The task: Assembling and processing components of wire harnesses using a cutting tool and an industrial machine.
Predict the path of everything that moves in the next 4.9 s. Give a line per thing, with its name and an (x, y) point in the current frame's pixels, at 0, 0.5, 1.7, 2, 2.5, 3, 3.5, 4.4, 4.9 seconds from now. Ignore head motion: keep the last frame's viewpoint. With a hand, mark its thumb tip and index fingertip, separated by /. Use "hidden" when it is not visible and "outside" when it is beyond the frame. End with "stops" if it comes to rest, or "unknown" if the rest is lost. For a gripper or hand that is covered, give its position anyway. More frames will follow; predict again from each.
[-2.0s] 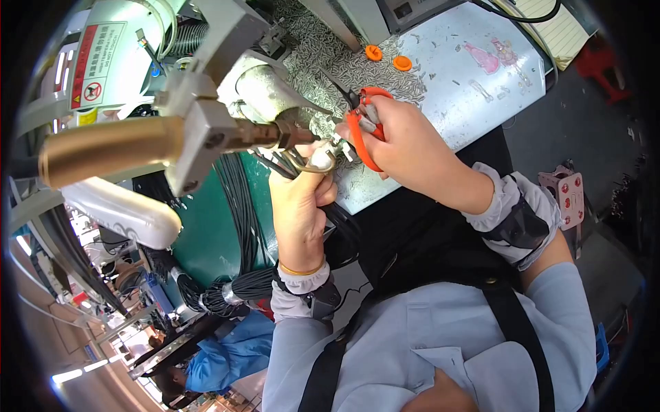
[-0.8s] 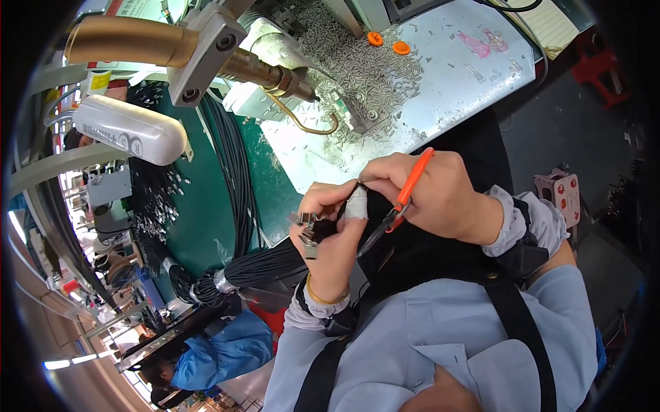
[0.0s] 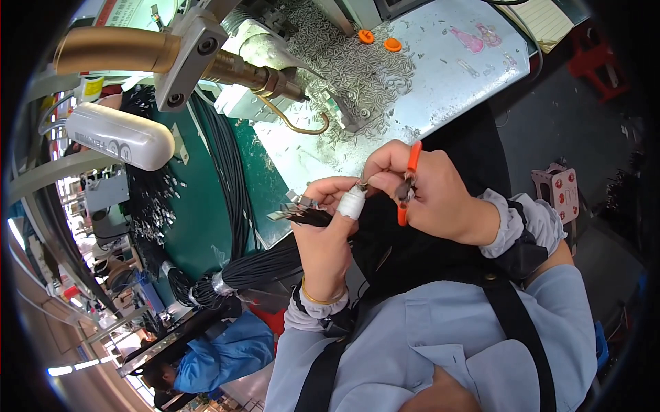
orange-handled scissors: (407, 187) (390, 199) (342, 90) (346, 88) (406, 120) (389, 216) (403, 208) (393, 195) (403, 168)
bunch of black USB cables: (320, 219) (313, 226) (302, 169) (306, 166) (304, 193) (318, 214) (309, 221) (305, 227) (298, 178)
left hand: (359, 197)/(346, 181) (346, 197)/(334, 183) (305, 133)/(301, 123) (311, 130)/(306, 124) (335, 170)/(339, 154) (348, 201)/(344, 173) (341, 204)/(339, 178) (342, 203)/(330, 186) (323, 158)/(324, 148)
right hand: (374, 176)/(375, 176) (374, 210)/(399, 196) (343, 106)/(349, 111) (341, 105)/(354, 111) (388, 116)/(389, 106) (374, 178)/(358, 162) (379, 190)/(361, 176) (376, 195)/(391, 186) (378, 177)/(397, 177)

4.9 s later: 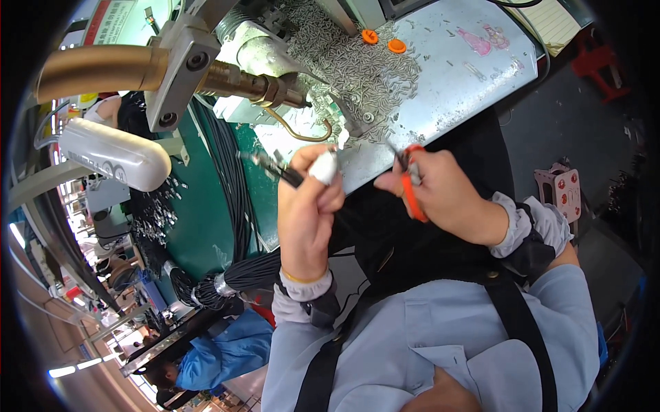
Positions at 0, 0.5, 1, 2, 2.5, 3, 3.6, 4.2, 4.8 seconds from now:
orange-handled scissors: (408, 173) (352, 89) (351, 92) (398, 147) (352, 86) (348, 90) (388, 109) (401, 203) (398, 203)
bunch of black USB cables: (301, 183) (309, 168) (309, 169) (303, 215) (310, 166) (309, 170) (311, 192) (324, 212) (327, 238)
left hand: (327, 162)/(328, 152) (310, 128)/(310, 127) (313, 132)/(312, 128) (339, 193)/(329, 178) (315, 124)/(316, 122) (310, 130)/(307, 126) (326, 167)/(334, 147) (345, 200)/(347, 181) (352, 205)/(337, 190)
right hand: (383, 181)/(402, 181) (339, 110)/(361, 116) (340, 109)/(357, 112) (366, 172)/(374, 185) (342, 105)/(358, 109) (335, 110)/(356, 112) (364, 125)/(376, 127) (384, 193)/(370, 170) (373, 191)/(371, 184)

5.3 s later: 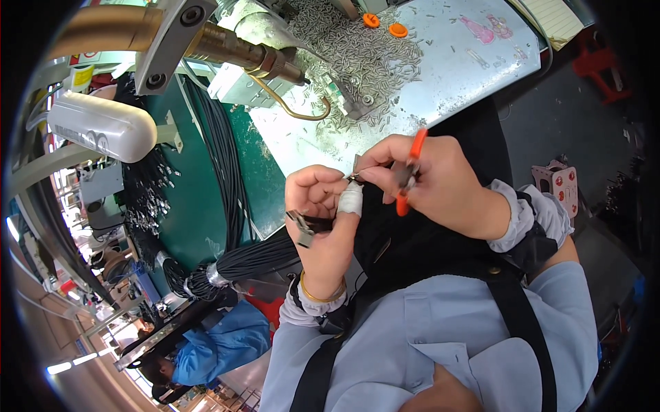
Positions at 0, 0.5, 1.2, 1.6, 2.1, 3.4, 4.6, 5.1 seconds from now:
orange-handled scissors: (408, 175) (411, 195) (423, 176) (386, 186) (370, 76) (406, 92) (413, 217) (406, 199)
bunch of black USB cables: (325, 225) (330, 226) (314, 219) (312, 219) (311, 149) (298, 184) (313, 216) (312, 221)
left hand: (355, 195)/(329, 174) (355, 200)/(328, 177) (349, 192)/(338, 176) (346, 189)/(335, 171) (311, 107)/(315, 103) (326, 155)/(334, 141) (343, 199)/(343, 180) (350, 195)/(337, 177)
right hand: (372, 180)/(370, 168) (375, 173)/(372, 165) (377, 191)/(378, 176) (373, 200)/(402, 187) (353, 94)/(373, 102) (370, 115)/(380, 115) (375, 184)/(365, 176) (369, 182)/(379, 167)

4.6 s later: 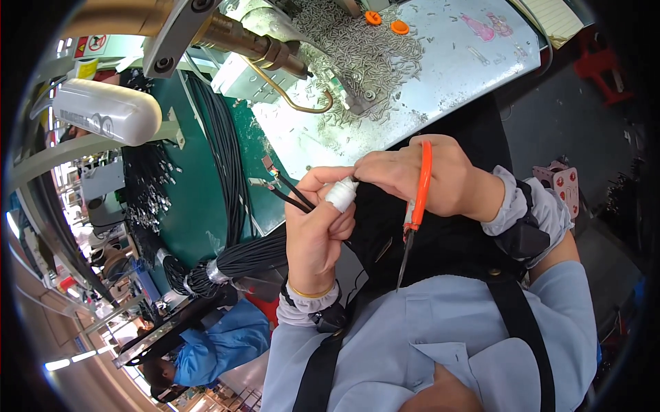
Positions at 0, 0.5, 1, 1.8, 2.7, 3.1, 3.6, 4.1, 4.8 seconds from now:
orange-handled scissors: (415, 211) (407, 194) (392, 173) (349, 69) (364, 132) (402, 191) (400, 209) (408, 198) (415, 156)
bunch of black USB cables: (315, 210) (313, 215) (301, 195) (305, 148) (354, 186) (321, 201) (325, 200) (326, 195) (335, 195)
left hand: (345, 193)/(345, 175) (351, 189)/(338, 172) (334, 164)/(326, 149) (314, 109)/(311, 108) (366, 173)/(372, 161) (343, 179)/(344, 175) (349, 183)/(343, 168) (354, 190)/(344, 165) (363, 176)/(344, 157)
right hand: (376, 179)/(367, 169) (371, 176)/(381, 161) (379, 185)/(406, 180) (336, 88)/(358, 92) (353, 141)/(355, 131) (380, 157)/(367, 147) (379, 168)/(359, 155) (381, 167)/(370, 160) (377, 158)/(375, 151)

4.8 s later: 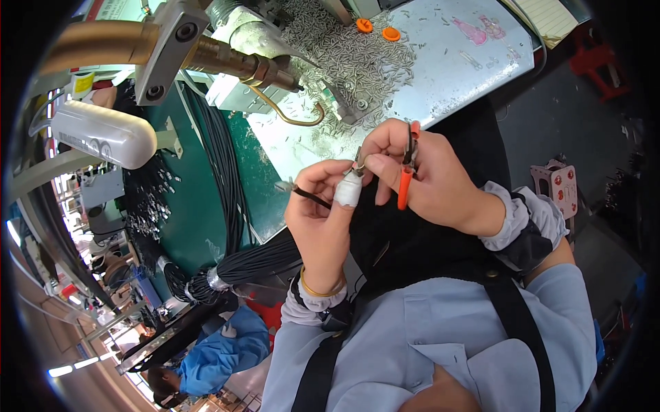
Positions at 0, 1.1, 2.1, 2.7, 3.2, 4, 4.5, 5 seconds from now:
orange-handled scissors: (408, 165) (359, 79) (353, 86) (391, 113) (419, 210) (417, 213) (409, 182) (403, 161)
bunch of black USB cables: (330, 205) (307, 156) (306, 165) (371, 185) (357, 199) (354, 205) (346, 201) (324, 167)
left hand: (357, 185)/(339, 167) (312, 115)/(310, 106) (307, 126)/(314, 122) (379, 189)/(394, 179) (352, 191)/(360, 168) (366, 204)/(358, 182) (352, 199)/(339, 177) (327, 151)/(325, 138)
right hand: (371, 168)/(369, 161) (344, 100)/(364, 104) (338, 104)/(352, 104) (364, 152)/(365, 139) (389, 177)/(375, 159) (391, 181)/(386, 177) (384, 189)/(401, 186) (373, 170)/(395, 174)

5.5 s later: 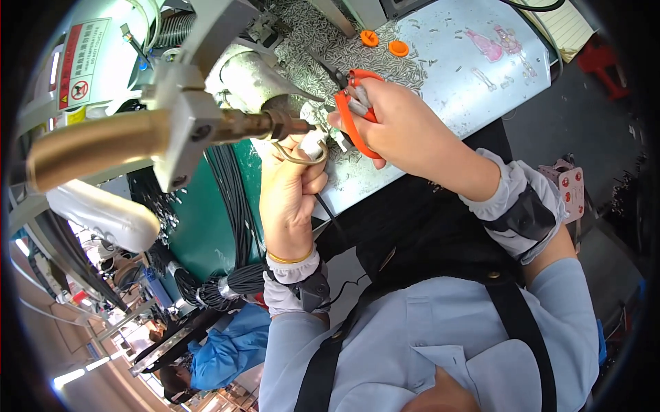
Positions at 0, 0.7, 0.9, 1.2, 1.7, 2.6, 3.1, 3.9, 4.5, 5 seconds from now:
orange-handled scissors: (350, 97) (360, 106) (430, 109) (470, 116) (467, 123) (301, 270) (286, 302) (328, 304) (330, 283) (396, 252)
bunch of black USB cables: (313, 188) (320, 203) hidden hidden hidden hidden hidden hidden hidden hidden
bunch of black USB cables: (231, 187) (231, 187) (231, 187) (231, 187) (156, 148) outside outside (212, 395) (229, 371) (333, 229)
left hand: (310, 141)/(310, 134) (311, 158)/(315, 140) (256, 171)/(252, 151) (234, 136)/(202, 125) (212, 108)/(190, 109) (180, 327)/(174, 317) (220, 316)/(214, 297) (242, 326)/(233, 308) (253, 332)/(249, 312) (362, 224)/(367, 213)
right hand: (334, 122)/(354, 123) (342, 124)/(356, 129) (390, 121)/(400, 132) (432, 116)/(439, 129) (430, 125)/(440, 137) (282, 285)/(272, 269) (265, 317)/(261, 299) (286, 310)/(275, 291) (310, 293)/(302, 275) (410, 258)/(402, 252)

